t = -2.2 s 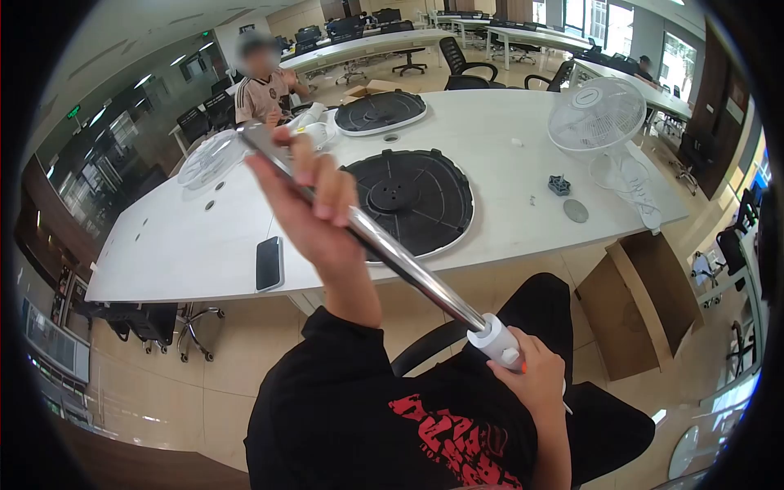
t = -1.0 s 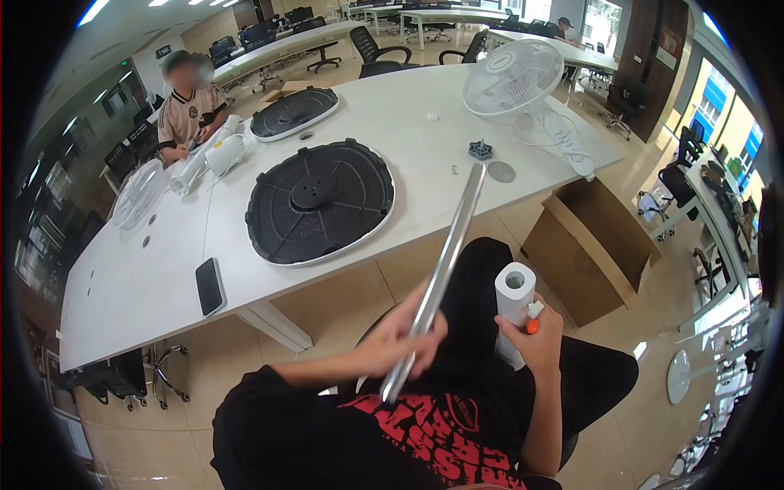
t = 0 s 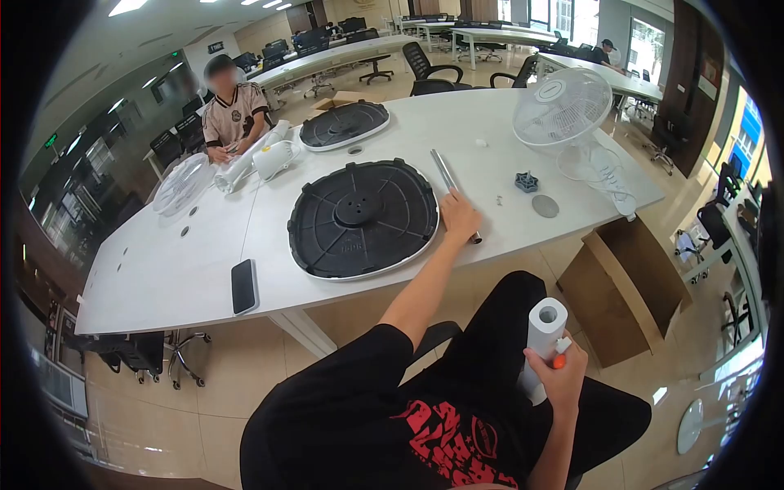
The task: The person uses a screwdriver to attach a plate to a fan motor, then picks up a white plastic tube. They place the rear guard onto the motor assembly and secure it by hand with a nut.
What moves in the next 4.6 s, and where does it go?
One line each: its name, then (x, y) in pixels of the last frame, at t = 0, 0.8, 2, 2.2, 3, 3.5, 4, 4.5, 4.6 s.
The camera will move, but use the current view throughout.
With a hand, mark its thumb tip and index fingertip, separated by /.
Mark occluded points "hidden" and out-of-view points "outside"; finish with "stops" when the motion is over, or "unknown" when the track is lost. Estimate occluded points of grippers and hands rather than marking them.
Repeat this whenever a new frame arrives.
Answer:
chrome metal tube: (454, 194) (472, 190) stops
white plastic tube with flared end: (540, 352) (576, 342) (579, 269) (496, 215) (450, 200) (457, 194) stops
orange and blue screwdriver: (559, 361) (596, 368) (607, 333) (582, 367) (561, 382) (557, 387) (563, 360) (553, 335) (548, 336)
left hand: (471, 211)/(449, 189) (495, 242)/(485, 206) (520, 383)/(536, 326) (499, 299)/(492, 262) (468, 215)/(473, 223) (475, 230)/(456, 209) (507, 362)/(523, 334) (516, 321)/(513, 338) (518, 301)/(513, 326)
right hand: (527, 355)/(548, 330) (567, 360)/(596, 326) (632, 266)/(635, 239) (605, 304)/(603, 290) (563, 327)/(562, 317) (557, 334)/(556, 322) (617, 317)/(594, 324) (576, 328)/(568, 333) (570, 332)/(556, 337)

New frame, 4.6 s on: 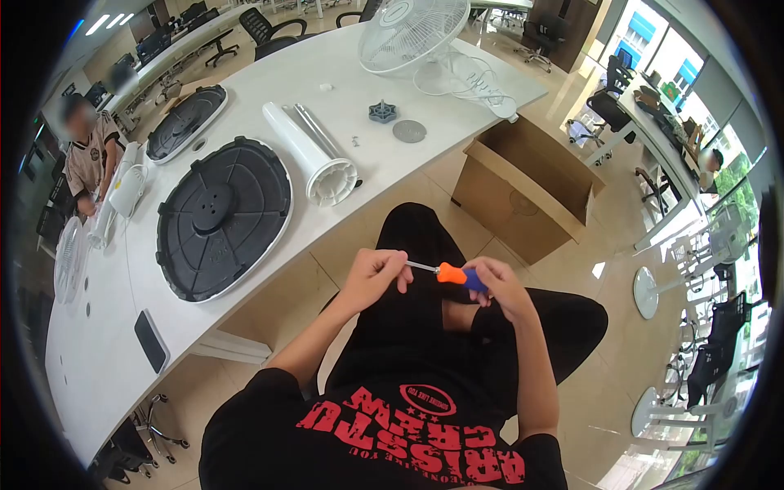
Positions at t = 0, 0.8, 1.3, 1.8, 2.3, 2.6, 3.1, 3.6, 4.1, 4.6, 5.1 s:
orange and blue screwdriver: (453, 274) (394, 149) (370, 133) stops
white fan motor assembly with rear guard: (432, 67) (432, 67) (432, 67) (432, 67) (432, 67) (432, 67) (432, 67) (432, 67) (432, 67) (442, 66) (478, 94)
white Toshiba front fan grille: (410, 29) (410, 29) (410, 29) (410, 29) (410, 29) (410, 29) (410, 29) (410, 29) (410, 29) (416, 27) (446, 44)
left hand: (401, 251)/(408, 278) (356, 213)/(352, 213) (351, 205)/(347, 212) (360, 204)/(356, 210) (360, 200)/(357, 209) (385, 211)/(381, 218) (489, 121)/(488, 108) (472, 100)/(462, 89) (450, 93)/(435, 87) (433, 83)/(413, 84) (399, 80)/(420, 73)
right hand: (477, 263)/(463, 271) (400, 158)/(407, 147) (370, 153)/(385, 127) (371, 159)/(390, 128) (372, 160)/(392, 127) (415, 125)/(432, 106) (496, 100)/(515, 80) (467, 84)/(493, 64) (443, 78)/(470, 55) (444, 70)/(452, 76) (483, 92)/(486, 97)

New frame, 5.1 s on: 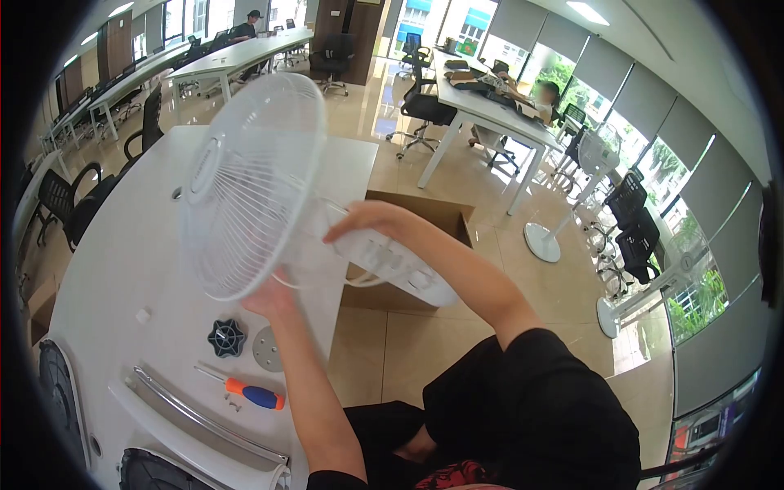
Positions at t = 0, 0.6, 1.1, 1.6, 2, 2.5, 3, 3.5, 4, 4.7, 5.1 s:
white fan motor assembly with rear guard: (312, 223) (489, 301) (507, 385) (476, 431) (482, 445) (489, 485) outside outside outside (503, 488) outside
white Toshiba front fan grille: (245, 184) (479, 261) (528, 393) (485, 452) (498, 467) outside outside outside outside outside outside
left hand: (216, 285)/(233, 245) (294, 265)/(335, 232) (344, 434)/(368, 394) outside/(359, 489) outside outside outside outside outside outside outside
right hand: (328, 242)/(331, 237) (526, 355)/(508, 309) (549, 378)/(531, 355) (520, 408)/(501, 394) (525, 418)/(509, 406) (539, 404)/(525, 393) (531, 419)/(512, 422) (510, 422)/(489, 415) (504, 423)/(486, 423) (566, 428)/(550, 433) (565, 422)/(553, 428)

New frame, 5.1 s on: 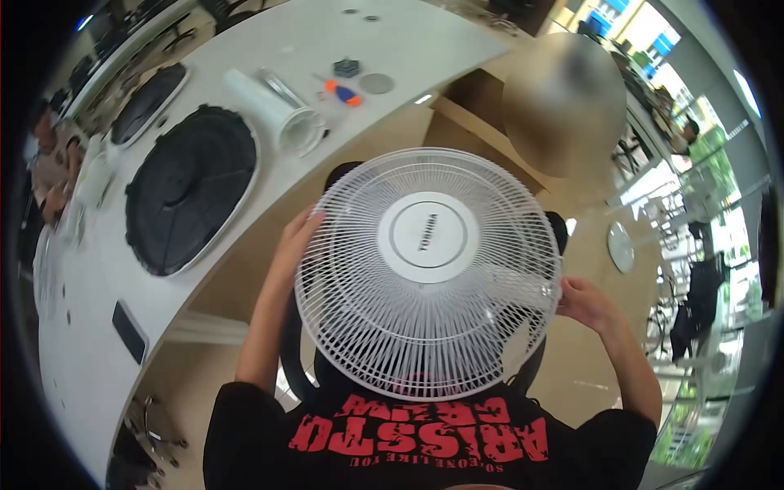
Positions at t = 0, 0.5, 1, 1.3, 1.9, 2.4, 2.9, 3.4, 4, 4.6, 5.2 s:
white fan motor assembly with rear guard: (435, 276) (467, 284) (481, 296) (487, 289) (468, 265) (460, 264) (512, 278) (513, 281) (505, 277) (478, 274) (473, 281)
white Toshiba front fan grille: (429, 268) (468, 278) (480, 292) (480, 283) (450, 248) (449, 252) (496, 266) (496, 265) (482, 260) (456, 257) (458, 261)
left hand: (316, 213)/(323, 207) (363, 226)/(352, 214) (354, 200)/(364, 221) (369, 183)/(376, 185) (442, 159)/(433, 162) (458, 146)/(435, 158) (565, 225)/(570, 220) (558, 314)/(560, 301) (553, 322)/(560, 304) (535, 332)/(544, 319) (535, 324)/(533, 321)
right hand: (561, 278)/(546, 285) (592, 283)/(581, 286) (598, 304)/(588, 293) (590, 304)/(585, 292) (558, 294)/(556, 290) (545, 305)/(543, 295) (561, 303)/(554, 328) (571, 296)/(558, 318) (555, 308)/(540, 303) (544, 322)/(539, 311) (518, 325)/(530, 301)

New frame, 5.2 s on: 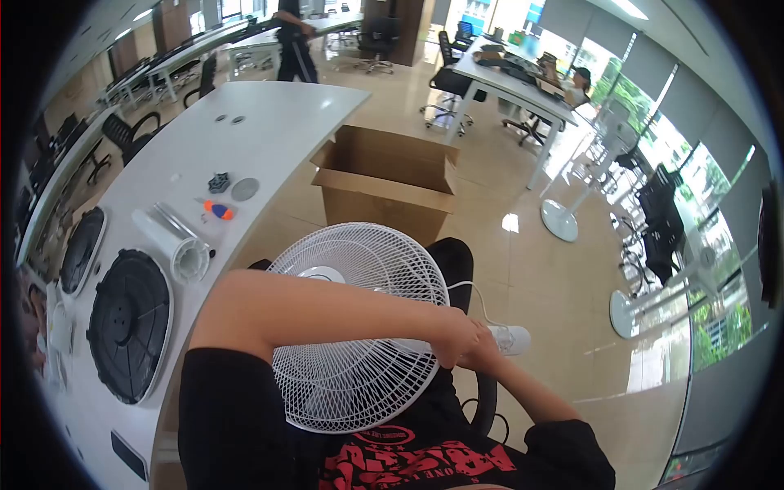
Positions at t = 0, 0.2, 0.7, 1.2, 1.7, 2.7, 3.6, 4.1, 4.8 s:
white fan motor assembly with rear guard: (374, 337) (373, 337) (360, 335) (364, 331) (363, 330) (363, 329) (348, 321) stops
white Toshiba front fan grille: (353, 325) (354, 323) (346, 324) (344, 323) (340, 325) (311, 334) (149, 346) (100, 383) (238, 98)
left hand: (441, 355)/(443, 353) (445, 356)/(453, 352) (447, 355)/(457, 348) (449, 359)/(468, 351) (442, 362)/(448, 354) (438, 362)/(415, 333) (76, 221)/(54, 232) unknown

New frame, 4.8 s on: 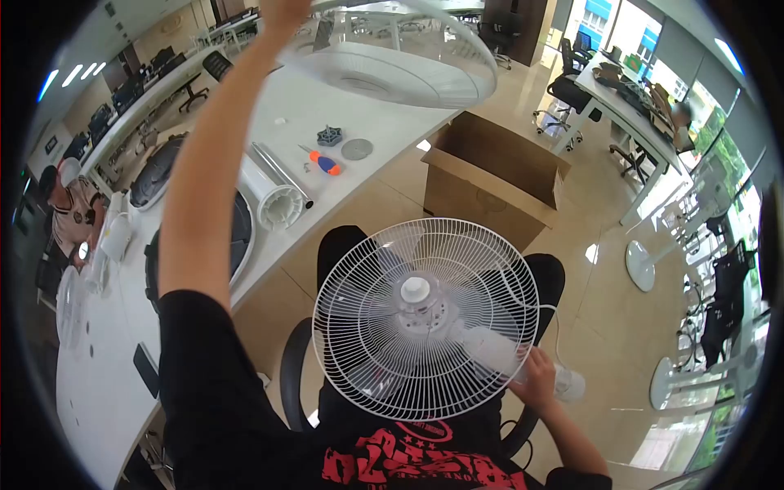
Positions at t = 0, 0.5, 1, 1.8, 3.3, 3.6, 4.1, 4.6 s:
white Toshiba front fan grille: (382, 55) (403, 76) (390, 91) stops
left hand: outside (396, 64)/(375, 74) (395, 127)/(379, 119) (416, 308)/(421, 270) (415, 301)/(404, 283) (416, 294)/(401, 285) (419, 290)/(398, 290) (426, 294)/(392, 298)
right hand: (506, 379)/(520, 350) (505, 374)/(521, 344) (504, 379)/(518, 344) (538, 257)/(536, 251) (462, 312)/(470, 296) stops

